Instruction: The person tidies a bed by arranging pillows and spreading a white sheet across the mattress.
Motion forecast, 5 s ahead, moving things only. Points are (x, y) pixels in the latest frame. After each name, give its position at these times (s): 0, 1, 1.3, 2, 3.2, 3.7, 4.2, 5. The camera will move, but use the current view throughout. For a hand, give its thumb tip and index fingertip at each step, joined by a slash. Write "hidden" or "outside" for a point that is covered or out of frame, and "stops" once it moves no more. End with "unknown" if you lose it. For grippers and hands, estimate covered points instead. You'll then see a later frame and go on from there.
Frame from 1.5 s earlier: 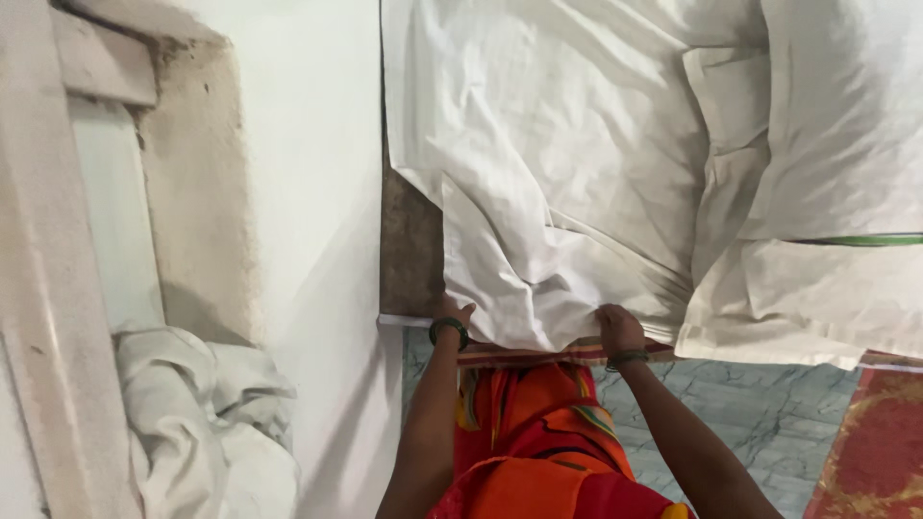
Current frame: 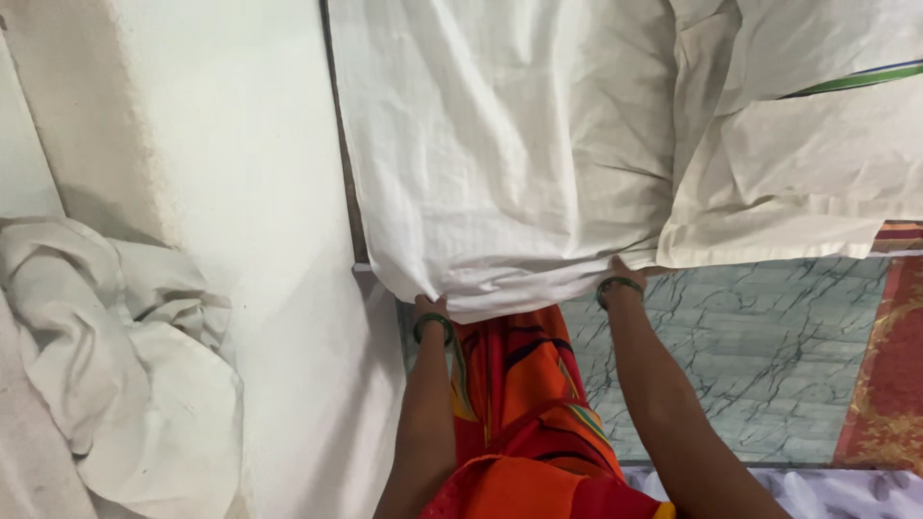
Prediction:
white bed sheet: (512, 144) (507, 145) (506, 118) (509, 55) outside outside outside outside
left hand: (443, 292)/(433, 299) (413, 298)/(391, 297) (463, 195)/(443, 169) (472, 80)/(457, 45) outside (438, 4)/outside outside outside
right hand: (617, 250)/(621, 257) (590, 275)/(632, 278) (511, 143)/(535, 114) (482, 120)/(497, 87) outside outside outside outside

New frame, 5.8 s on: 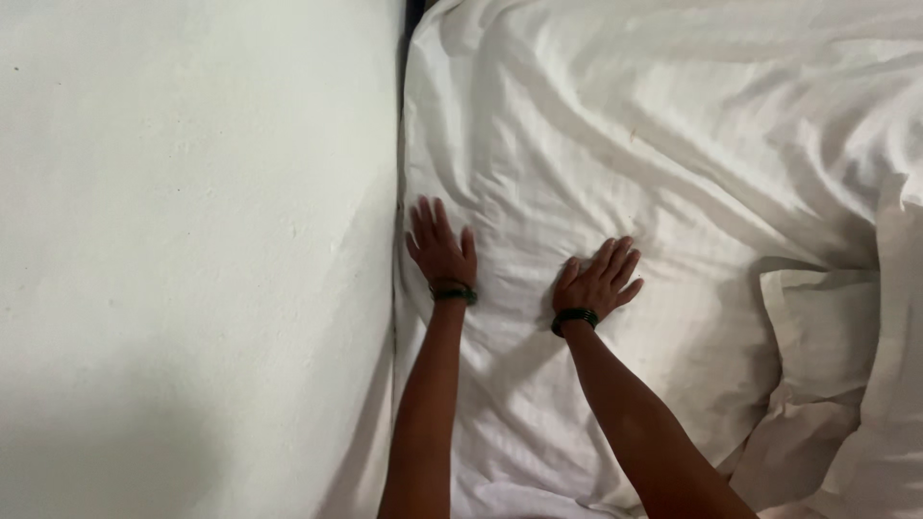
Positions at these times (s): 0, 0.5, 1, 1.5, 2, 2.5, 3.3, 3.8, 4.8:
white bed sheet: (620, 209) (618, 213) (634, 207) (647, 205) (643, 224) (641, 231) (631, 268) (624, 318) (613, 386)
left hand: (465, 224)/(432, 199) (509, 167)/(485, 149) (564, 153)/(543, 135) (488, 166)/(479, 154) (521, 350)/(509, 337) (483, 370)/(470, 378) (486, 369)/(475, 370) (480, 366)/(476, 372) (491, 447)/(464, 439)
right hand: (575, 260)/(615, 239) (575, 261)/(615, 241) (574, 263)/(614, 242) (574, 261)/(614, 240) (574, 258)/(614, 238) (575, 259)/(616, 238) (575, 260)/(617, 240) (509, 340)/(521, 306) (550, 424)/(581, 400)

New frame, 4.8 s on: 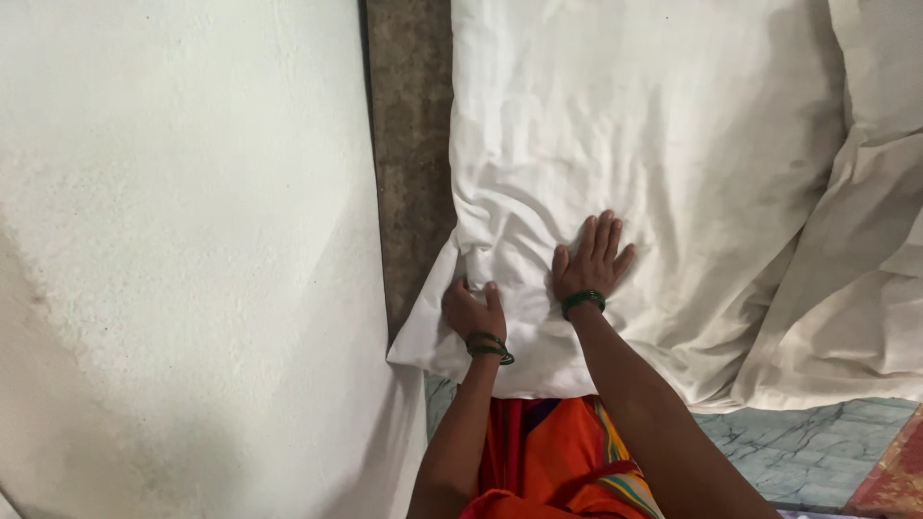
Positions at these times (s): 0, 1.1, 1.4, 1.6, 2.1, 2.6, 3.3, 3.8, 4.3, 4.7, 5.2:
white bed sheet: (635, 166) (640, 195) (632, 192) (632, 191) (626, 176) (633, 171) (638, 126) (642, 107) (635, 125) (623, 140) (645, 128)
left hand: (495, 281)/(464, 276) (509, 348)/(505, 357) (492, 349)/(488, 351) (493, 332)/(484, 331) (495, 330)/(461, 311) (492, 225)/(460, 221) (488, 231)/(463, 231) (498, 231)/(466, 234) (479, 263)/(481, 271) (473, 273)/(459, 284) (501, 271)/(487, 291)
right hand: (561, 248)/(596, 216) (564, 250)/(599, 217) (553, 274)/(575, 238) (547, 279)/(571, 242) (547, 281)/(570, 246) (548, 282)/(570, 248) (523, 183)/(534, 160) (469, 86)/(515, 46) (491, 52)/(510, 27) (442, 98)/(472, 45) (530, 97)/(550, 50)

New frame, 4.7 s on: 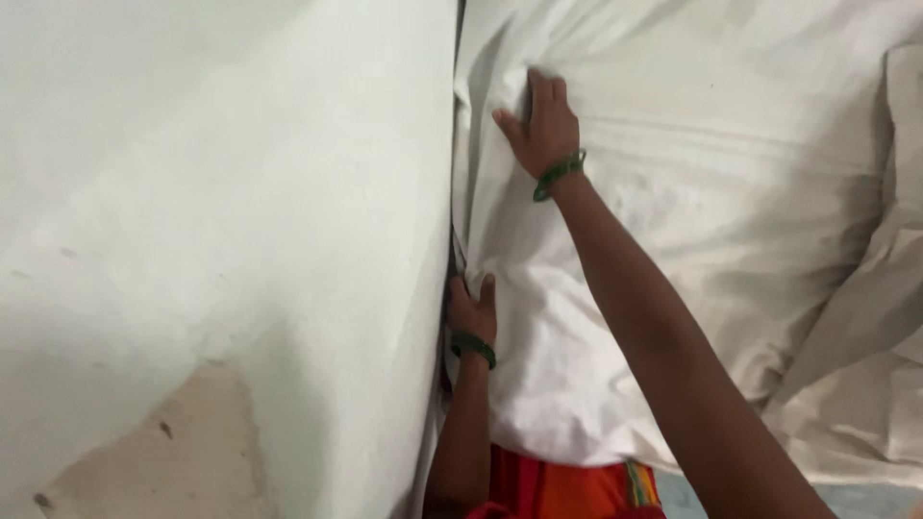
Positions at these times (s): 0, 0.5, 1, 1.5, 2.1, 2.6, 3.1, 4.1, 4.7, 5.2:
white bed sheet: (656, 180) (683, 179) (690, 139) (729, 55) (753, 3) (742, 12) (725, 35) (760, 15) (722, 43) (700, 136)
left hand: (495, 276)/(479, 285) (521, 285)/(504, 303) (558, 113)/(543, 93) (574, 18)/(563, 15) outside outside outside outside (532, 142)/(504, 144) (513, 253)/(508, 272)
right hand: (499, 112)/(535, 72) (578, 129)/(604, 91) (622, 91)/(663, 55) (621, 102)/(661, 67) (619, 110)/(658, 76) (615, 113)/(653, 84) (614, 113)/(651, 82) (615, 113)/(652, 79) (615, 114)/(654, 79) (620, 96)/(661, 60)

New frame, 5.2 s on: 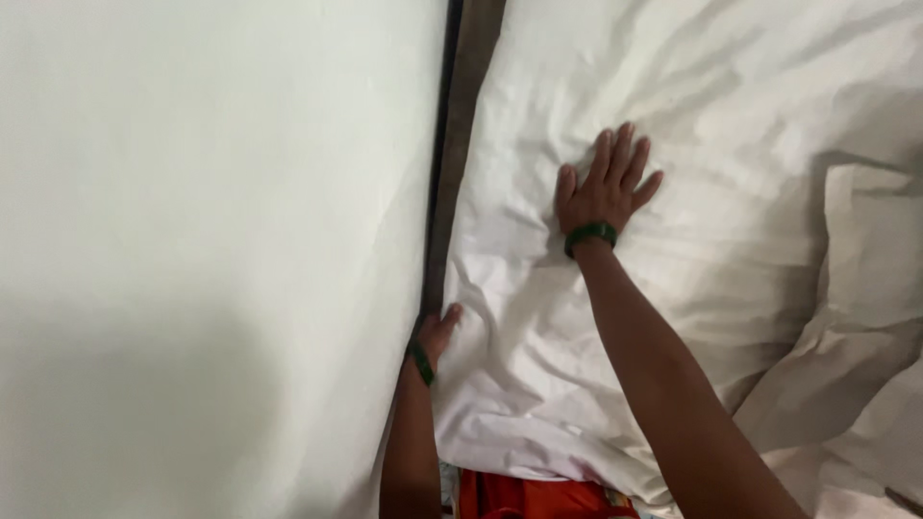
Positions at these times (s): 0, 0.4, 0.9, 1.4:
white bed sheet: (649, 187) (620, 252) (603, 280) (597, 270)
left hand: (461, 307)/(457, 319) (427, 390)/(418, 394) (436, 430)/(409, 411) (547, 468)/(539, 415)
right hand: (566, 169)/(609, 131) (524, 224)/(541, 177) (508, 449)/(504, 418) outside

